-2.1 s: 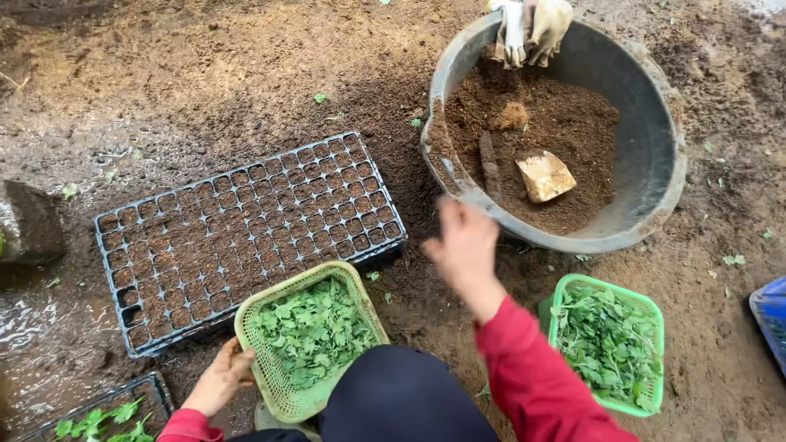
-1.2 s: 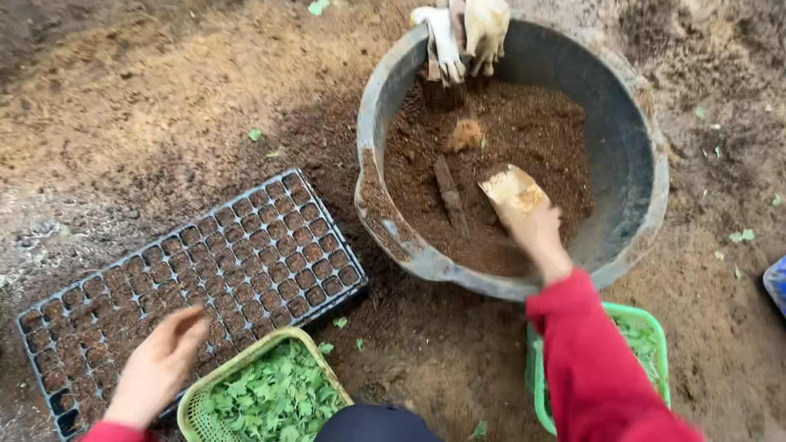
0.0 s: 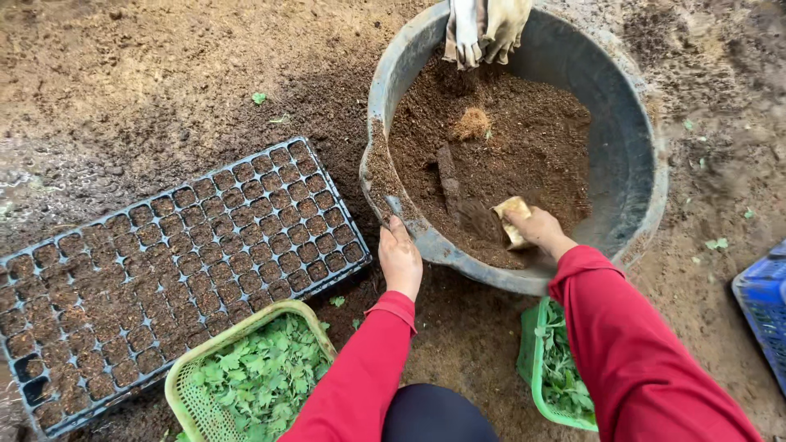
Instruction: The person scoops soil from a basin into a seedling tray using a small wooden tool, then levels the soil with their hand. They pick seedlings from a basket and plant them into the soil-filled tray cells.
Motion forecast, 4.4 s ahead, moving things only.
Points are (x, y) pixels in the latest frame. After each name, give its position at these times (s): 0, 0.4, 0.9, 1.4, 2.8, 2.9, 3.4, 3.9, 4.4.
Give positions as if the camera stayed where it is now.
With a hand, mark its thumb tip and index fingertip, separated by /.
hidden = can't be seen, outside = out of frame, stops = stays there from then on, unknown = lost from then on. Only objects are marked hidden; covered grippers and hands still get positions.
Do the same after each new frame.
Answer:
small cream-colored scoop: (513, 221) (455, 195) (413, 146) (349, 141) (294, 199) (238, 209) (482, 189) (432, 156) (440, 122)
yellow-green mesh basket of seedlings: (254, 378) (254, 378) (254, 378) (259, 400) (256, 418) (244, 426) (237, 420) (255, 394) (231, 426)
left hand: (393, 220)/(396, 223) (392, 219)/(397, 219) (289, 248)/(289, 243) (235, 349)/(229, 325) (216, 356)/(225, 343) (209, 360)/(220, 349) (212, 359)/(218, 339) (219, 356)/(223, 332) (217, 350)/(207, 331)
right hand: (510, 211)/(525, 212) (458, 177)/(463, 197) (422, 122)/(422, 138) (337, 159)/(346, 123) (288, 190)/(311, 166) (223, 229)/(244, 183) (474, 178)/(501, 185) (447, 144)/(439, 162) (449, 101)/(449, 121)

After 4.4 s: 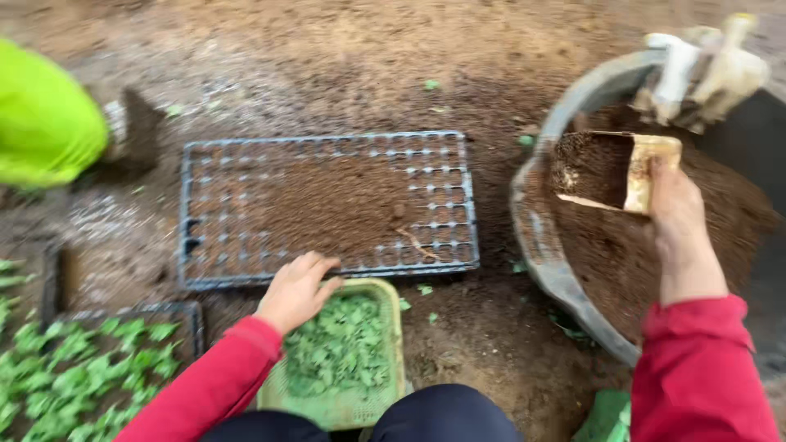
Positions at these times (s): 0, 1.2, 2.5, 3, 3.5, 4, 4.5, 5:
small cream-colored scoop: (618, 171) (586, 274) stops
brown wooden stick: hidden (626, 136) (395, 171) (423, 185) (415, 201) (212, 158) (170, 222) (237, 193)
yellow-green mesh basket of seedlings: (335, 350) (335, 350) (315, 357) (319, 357) (327, 367) (329, 359) stops
left hand: (340, 284)/(336, 264) (416, 240)/(425, 241) (264, 314)/(282, 299) (273, 304)/(290, 293) (271, 314)/(284, 305) (260, 296)/(270, 287) (243, 299)/(251, 296) (203, 307)/(216, 300)
right hand: (653, 155)/(636, 174) (614, 171)/(628, 151) (399, 181)/(410, 173) (452, 180)/(443, 160) (414, 212)/(425, 207) (220, 173)/(227, 160) (191, 232)/(180, 219) (243, 204)/(232, 194)

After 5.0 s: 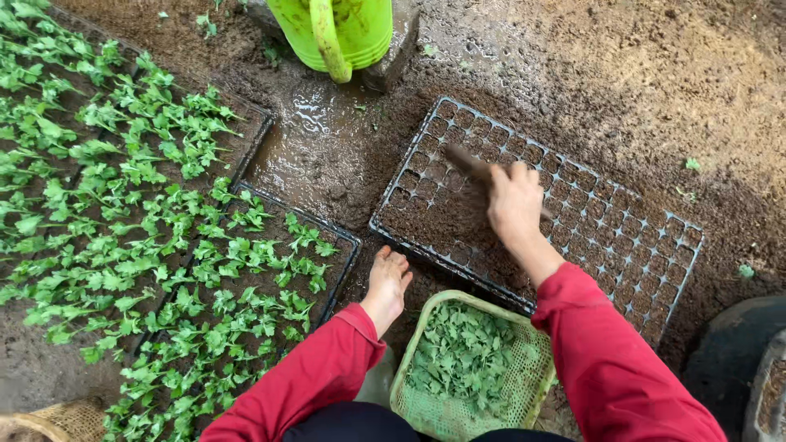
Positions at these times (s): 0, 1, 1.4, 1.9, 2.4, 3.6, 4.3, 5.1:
brown wooden stick: (491, 178) (567, 282) (528, 289) (687, 226) (616, 213) (571, 222) (723, 345) outside
yellow-green mesh basket of seedlings: (473, 366) (473, 366) (473, 366) (473, 366) (473, 366) (473, 366) (485, 371) (495, 380)
left hand: (383, 255)/(385, 250) (366, 247)/(356, 244) (395, 247)/(374, 232) (396, 240)/(373, 223) (410, 239)/(382, 221) (386, 240)/(370, 235) (458, 335)/(445, 327) (468, 342)/(450, 310)
right hand: (490, 190)/(485, 175) (601, 305)/(576, 295) (575, 327)/(576, 308) (693, 244)/(700, 240) (644, 222)/(647, 217) (610, 256)/(611, 249) outside outside

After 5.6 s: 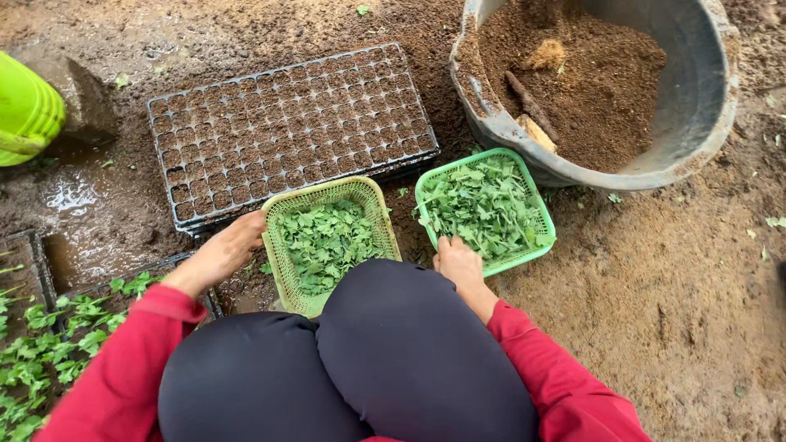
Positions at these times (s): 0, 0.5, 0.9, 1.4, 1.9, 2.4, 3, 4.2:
green basket of seedlings: (484, 212) (464, 204) stops
bunch of leafy seedlings: hidden hidden hidden hidden (451, 166) (471, 154) (423, 154) (436, 164)
left hand: (246, 229)/(260, 214) (440, 204)/(433, 192) (433, 195)/(431, 189) (436, 198)/(435, 194) (434, 198)/(432, 191) (476, 153)/(447, 140) (439, 150)/(415, 168) (454, 161)/(437, 166)
right hand: (439, 256)/(445, 253) (455, 222)/(474, 200) (487, 192)/(489, 176) (464, 181)/(476, 147) (464, 176)/(464, 158) (471, 174)/(477, 163) (485, 179)/(485, 170) (460, 163)/(458, 155)

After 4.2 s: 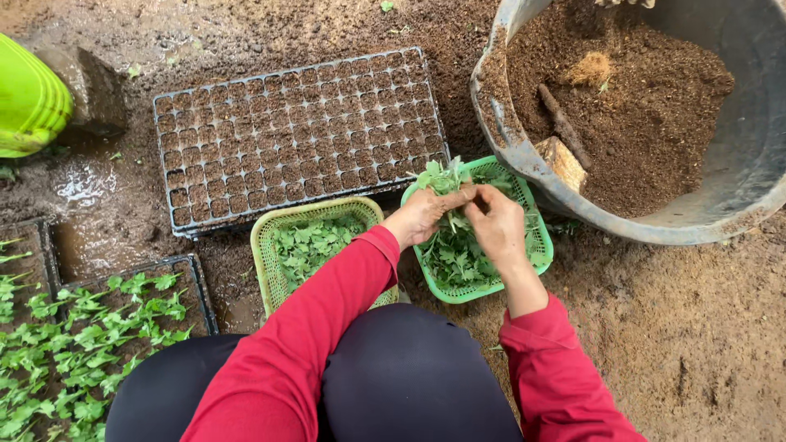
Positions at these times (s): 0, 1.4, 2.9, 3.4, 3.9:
bunch of leafy seedlings: (447, 192) (237, 182) (255, 233) (211, 223) (202, 218)
single green seedling: hidden (304, 171) (238, 129) hidden hidden
left hand: (466, 193)/(450, 191) (251, 182)/(264, 181) (257, 246)/(259, 234) (222, 229)/(232, 216) (207, 227)/(220, 228)
right hand: (468, 203)/(467, 194) (321, 182)/(327, 178) (260, 133)/(263, 130) (141, 90)/(147, 88) (134, 107)/(144, 102)

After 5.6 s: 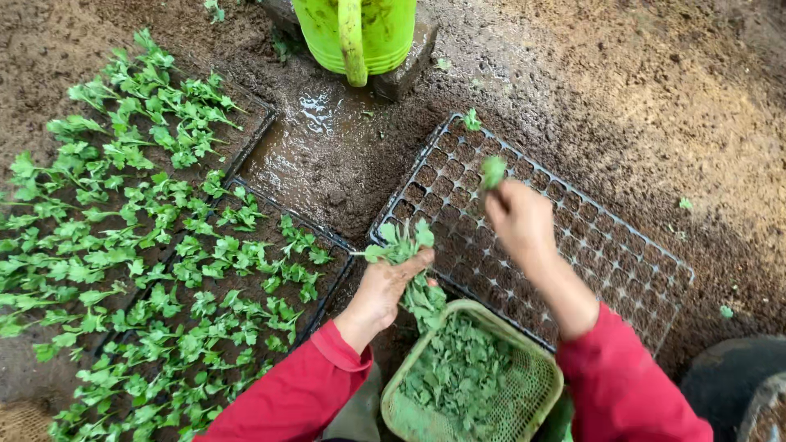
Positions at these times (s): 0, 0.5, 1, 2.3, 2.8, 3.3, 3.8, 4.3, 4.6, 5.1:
bunch of leafy seedlings: (410, 260) (412, 243) (436, 283) (436, 322) (414, 292) (425, 300) (443, 312) (442, 326) (446, 339) (419, 310)
single green seedling: (493, 172) (474, 113) stops
single green seedling: hidden hidden hidden (505, 230) (438, 142) stops
single green seedling: hidden hidden hidden hidden hidden hidden hidden (506, 319) (485, 196) hidden
left hand: (431, 254)/(433, 255) (450, 237)/(441, 253) (467, 288)/(463, 277) (456, 337)/(457, 325) (429, 297)/(413, 297) (439, 310)/(442, 314) (465, 333)/(446, 342) (469, 358)/(469, 338) (476, 366)/(470, 351) (470, 318)/(449, 321)
right hand: (484, 202)/(485, 202) (453, 141)/(457, 139) (455, 260)/(451, 255) (515, 256)/(517, 255) (438, 157)/(447, 157) (449, 288)/(445, 271) (494, 332)/(485, 324) (531, 322)/(523, 315) (492, 196)/(487, 191) (424, 167)/(429, 169)

